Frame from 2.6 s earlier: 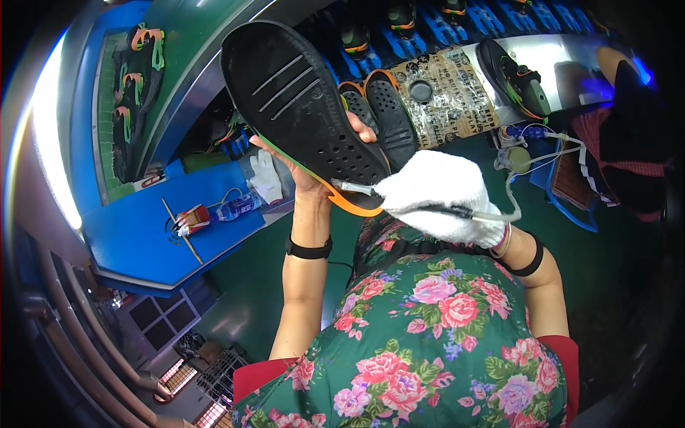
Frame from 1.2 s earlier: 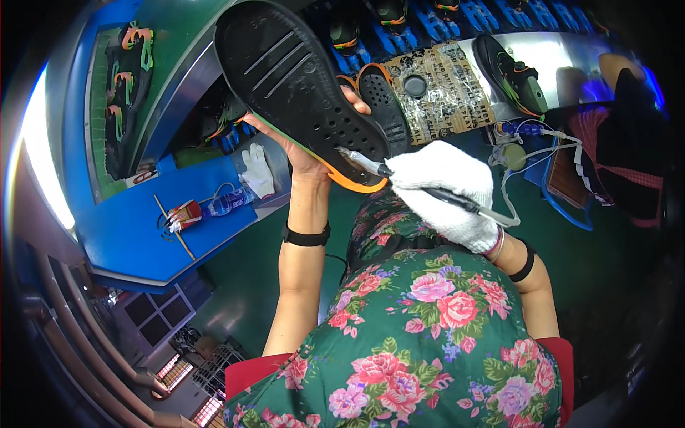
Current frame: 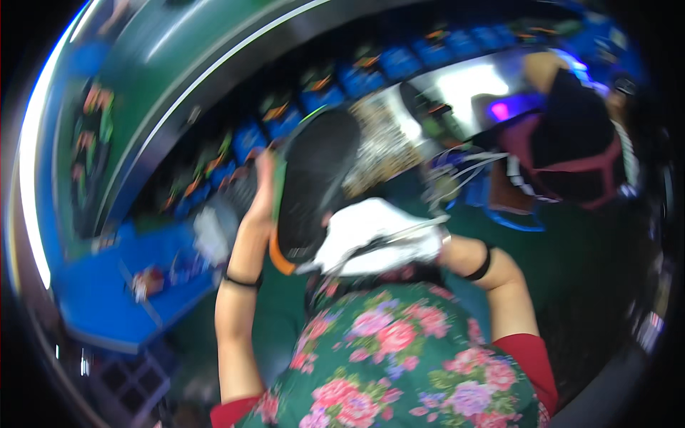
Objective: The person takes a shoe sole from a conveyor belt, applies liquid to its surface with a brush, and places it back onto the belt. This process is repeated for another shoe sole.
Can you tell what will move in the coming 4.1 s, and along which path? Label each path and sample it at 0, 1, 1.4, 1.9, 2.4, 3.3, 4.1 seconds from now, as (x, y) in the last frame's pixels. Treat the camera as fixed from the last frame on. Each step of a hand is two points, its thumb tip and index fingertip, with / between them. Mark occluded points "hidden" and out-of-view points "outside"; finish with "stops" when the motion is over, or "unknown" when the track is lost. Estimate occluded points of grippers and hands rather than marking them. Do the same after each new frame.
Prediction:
black shoe sole with orange and green trim: (310, 187) (328, 192) (350, 198) (336, 193) (293, 177) (245, 163) (262, 175)
glue brush with feed tube: (318, 264) (363, 203) (364, 146) (335, 182) (308, 206) (293, 225) (310, 259)
left hand: (257, 147)/(319, 155) (279, 206)/(332, 179) (312, 205)/(363, 180) (297, 204)/(355, 182) (266, 192)/(314, 154) (218, 184)/(271, 134) (219, 191)/(290, 143)
right hand: (346, 269)/(337, 265) (376, 226)/(377, 214) (387, 200)/(372, 178) (357, 229)/(337, 209) (340, 225)/(326, 215) (318, 251)/(300, 246) (340, 275)/(324, 271)

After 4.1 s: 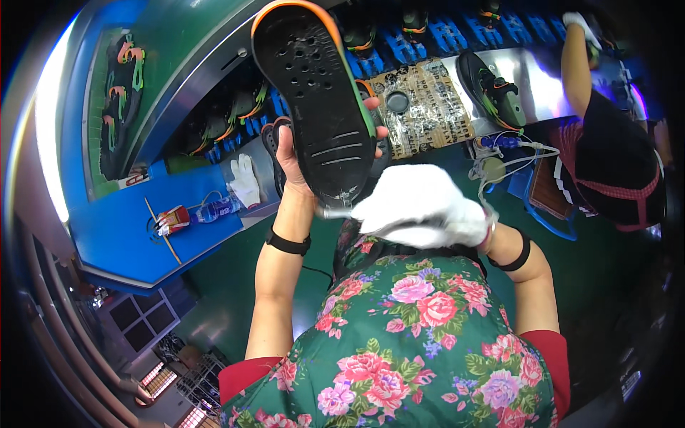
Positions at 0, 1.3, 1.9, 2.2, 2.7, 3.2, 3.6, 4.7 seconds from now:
black shoe sole with orange and green trim: (319, 112) (358, 131) (309, 110) (219, 116) (154, 83) (135, 75) stops
black shoe sole with orange and green trim: hidden hidden hidden hidden outside outside outside (358, 137)
glue brush with feed tube: (355, 212) (378, 121) (341, 180) (369, 175) (376, 148) (407, 155) (418, 154) (359, 102)
left hand: (266, 126)/(351, 87) (322, 130)/(381, 124) (282, 116)/(346, 90) (212, 128)/(275, 77) (151, 108)/(170, 63) outside outside (295, 134)/(368, 114)
right hand: (383, 235)/(368, 228) (399, 140)/(392, 132) (363, 196)/(357, 190) (397, 179)/(390, 166) (391, 152)/(385, 139) (420, 159)/(417, 145) (433, 160)/(429, 146) (388, 129)/(379, 103)

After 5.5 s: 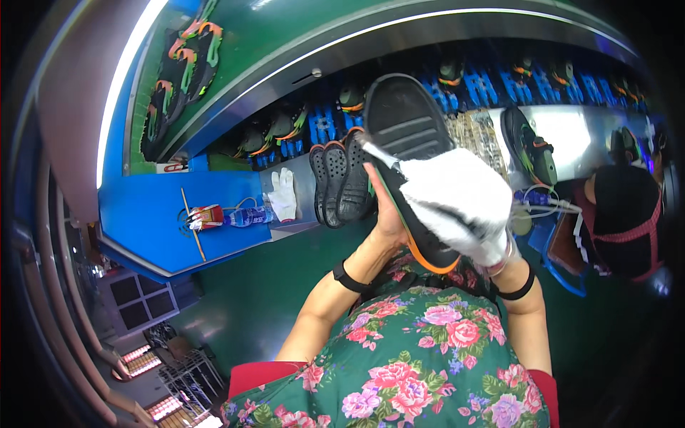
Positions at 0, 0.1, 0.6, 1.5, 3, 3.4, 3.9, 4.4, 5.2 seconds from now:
black shoe sole with orange and green trim: (411, 166) (408, 170) (388, 161) (370, 155) (360, 138) (367, 135) (398, 146) (427, 169) (412, 181)
glue brush with feed tube: (414, 169) (410, 172) (397, 182) (403, 198) (400, 222) (407, 222) (418, 230) (410, 236) (444, 183)
left hand: (361, 165)/(426, 149) (354, 165)/(414, 141) (352, 166)/(413, 161) (317, 160)/(406, 154) (291, 164)/(394, 141) (299, 154)/(393, 119) (316, 140)/(418, 123) (378, 134)/(436, 159) (390, 170)/(415, 169)

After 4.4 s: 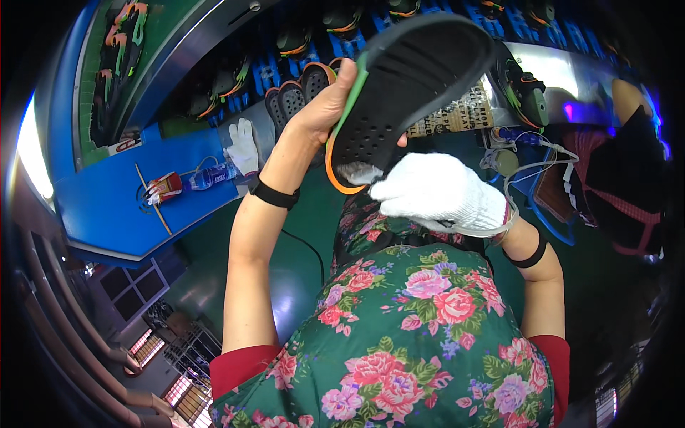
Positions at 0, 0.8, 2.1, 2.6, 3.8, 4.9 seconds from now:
black shoe sole with orange and green trim: (396, 96) (382, 115) (390, 106) (377, 90) (325, 59) (342, 52)
glue brush with feed tube: (380, 179) (418, 111) (379, 101) (408, 70) (367, 170) (390, 135)
left hand: (329, 59)/(408, 86) (354, 104)/(384, 101) (342, 112)/(420, 104) (332, 92)/(410, 76) (285, 67)/(372, 28) (306, 72)/(389, 41)
right hand: (401, 212)/(388, 210) (432, 132)/(424, 113) (419, 153)/(398, 122) (430, 126)/(423, 101) (397, 188)/(393, 179) (418, 154)/(412, 134)

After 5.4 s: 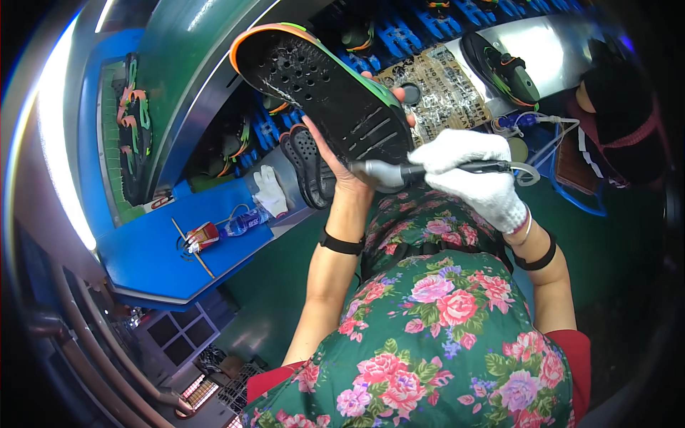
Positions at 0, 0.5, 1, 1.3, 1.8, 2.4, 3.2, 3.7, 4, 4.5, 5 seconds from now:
black shoe sole with orange and green trim: (330, 102) (346, 105) (388, 106) (382, 106) (347, 108) (157, 99) (149, 82) stops
black shoe sole with orange and green trim: hidden hidden hidden hidden hidden outside outside (302, 162) (382, 183) (374, 141) (368, 133)
glue brush with feed tube: (407, 171) (393, 193) (393, 216) (384, 193) (382, 116) (394, 98) (437, 119) (450, 94) (372, 127) (367, 98) (327, 121)
left hand: (297, 115)/(364, 70) (288, 112)/(381, 75) (337, 101)/(387, 92) (329, 95)/(373, 82) (320, 113)/(370, 94) (148, 131)/(166, 75) outside (220, 135)/(224, 118) (314, 126)/(354, 118) (312, 140)/(386, 113) (311, 144)/(372, 102)
right hand: (429, 185)/(429, 175) (419, 218)/(408, 215) (423, 243)/(400, 239) (411, 218)/(397, 212) (406, 123)/(395, 111) (412, 103)/(405, 87) (450, 124)/(447, 111) (478, 106)/(471, 84) (402, 135)/(389, 116) (394, 117)/(386, 94) (379, 144)/(349, 119)

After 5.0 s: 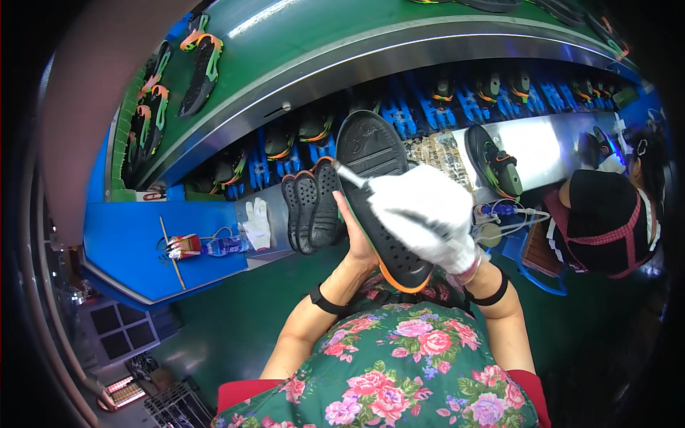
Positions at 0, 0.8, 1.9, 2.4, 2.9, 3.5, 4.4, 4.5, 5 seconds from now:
black shoe sole with orange and green trim: (382, 200) (363, 192) (345, 176) (339, 169) (338, 165) (338, 165) (366, 177) (374, 179) (403, 198)
glue brush with feed tube: (366, 186) (377, 181) (376, 214) (372, 232) (381, 233) (380, 245) (387, 246) (381, 251) (381, 259)
left hand: (328, 195)/(389, 175) (319, 188)/(366, 168) (290, 176)/(366, 157) (278, 176)/(357, 152) (271, 177)/(357, 146) (269, 175)/(362, 157) (298, 161)/(387, 158) (299, 159)/(390, 161) (369, 147)/(402, 169)
right hand: (398, 214)/(385, 191) (397, 211)/(391, 195) (392, 242)/(385, 233) (389, 256)/(383, 247) (398, 253)/(398, 244) (396, 267)/(391, 258) (401, 264)/(399, 258) (396, 275)/(386, 268) (403, 278)/(390, 275)

